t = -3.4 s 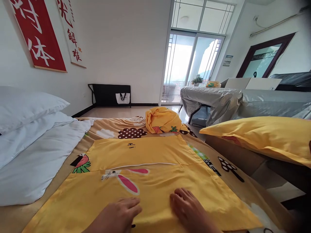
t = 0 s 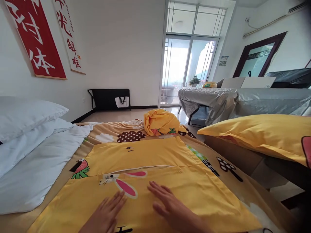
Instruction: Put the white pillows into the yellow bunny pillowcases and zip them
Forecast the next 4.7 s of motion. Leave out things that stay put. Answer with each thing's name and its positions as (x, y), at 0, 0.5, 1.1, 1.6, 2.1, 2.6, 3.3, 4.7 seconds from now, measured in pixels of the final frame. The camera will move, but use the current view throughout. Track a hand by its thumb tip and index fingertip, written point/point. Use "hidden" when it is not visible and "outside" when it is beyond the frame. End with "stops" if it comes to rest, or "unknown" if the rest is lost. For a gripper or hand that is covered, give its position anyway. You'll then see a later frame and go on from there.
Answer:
yellow bunny pillowcase: (142, 180) (142, 180) (142, 180) (142, 180) (142, 180) (142, 180) (142, 180) (151, 170)
left hand: (109, 218)/(124, 199) (115, 214)/(119, 196) (126, 180)/(130, 169) (116, 150)/(114, 145) (107, 146)/(107, 142) (127, 149)/(127, 145) (101, 149)/(99, 146) (143, 166)/(146, 159)
right hand: (152, 204)/(146, 186) (162, 206)/(155, 189) (155, 166)/(154, 157) (156, 146)/(155, 143) (163, 142)/(163, 136) (151, 146)/(151, 142) (176, 141)/(178, 137) (139, 184)/(135, 177)

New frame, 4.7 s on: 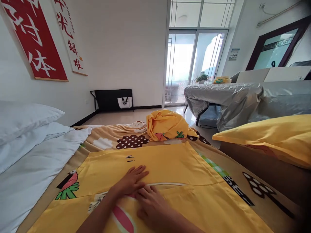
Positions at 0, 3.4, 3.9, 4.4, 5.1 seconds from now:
yellow bunny pillowcase: (155, 184) (129, 213) stops
white pillow with dark side band: (24, 119) outside (17, 76) (187, 84) (163, 165)
left hand: (145, 185)/(149, 174) outside unknown

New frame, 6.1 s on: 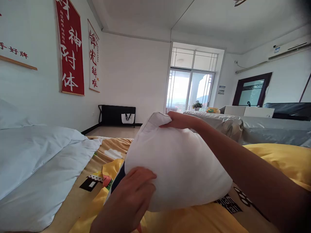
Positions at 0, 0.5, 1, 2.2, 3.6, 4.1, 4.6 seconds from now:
yellow bunny pillowcase: (173, 220) (173, 220) (173, 220) (173, 220) (173, 220) (173, 220) (164, 228)
white pillow with dark side band: (177, 165) (175, 175) (183, 171) (177, 163) (168, 176) (166, 167) (175, 162)
left hand: (142, 188)/(152, 185) (141, 166)/(138, 164) unknown
right hand: (160, 129)/(165, 129) (154, 142)/(156, 146) (149, 166)/(141, 160) (156, 146)/(149, 142) (147, 154)/(146, 155) (123, 200)/(123, 203) (115, 229)/(119, 216)

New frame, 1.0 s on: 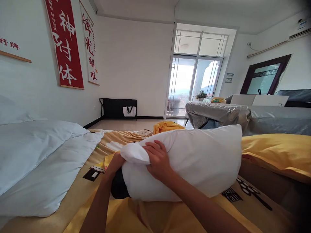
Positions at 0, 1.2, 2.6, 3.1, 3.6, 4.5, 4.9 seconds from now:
yellow bunny pillowcase: (158, 215) (158, 215) (158, 215) (158, 215) (161, 222) stops
white pillow with dark side band: (182, 163) (177, 154) (167, 168) (166, 158) (175, 153) (170, 154) (171, 154)
right hand: (147, 158)/(139, 152) (155, 138)/(147, 135) (146, 146)/(145, 147) (123, 190)/(122, 192) (115, 215)/(120, 203) (118, 220)/(119, 193) (118, 210)/(115, 192)

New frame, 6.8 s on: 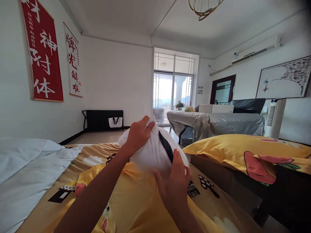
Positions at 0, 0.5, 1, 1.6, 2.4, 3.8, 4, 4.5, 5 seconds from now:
yellow bunny pillowcase: (134, 201) (134, 201) (134, 201) (134, 201) (112, 225) (110, 227) (108, 224) (102, 226) (102, 226)
white pillow with dark side band: (153, 152) (152, 155) (146, 152) (151, 152) (173, 175) (167, 174) (163, 172) (163, 170) (164, 168)
left hand: (153, 122)/(147, 128) (144, 135)/(137, 142) (156, 158)/(146, 165) (114, 135)/(114, 134) (103, 212)/(103, 217) (112, 176)/(113, 175) (112, 172)/(112, 173) (115, 167)/(114, 167) (111, 166)/(115, 165)
right hand: (158, 165)/(173, 147) (151, 148)/(149, 148) (147, 157)/(144, 146) (149, 135)/(149, 137) (133, 174)/(132, 176) (125, 174)/(126, 176) (127, 172)/(127, 175) unknown

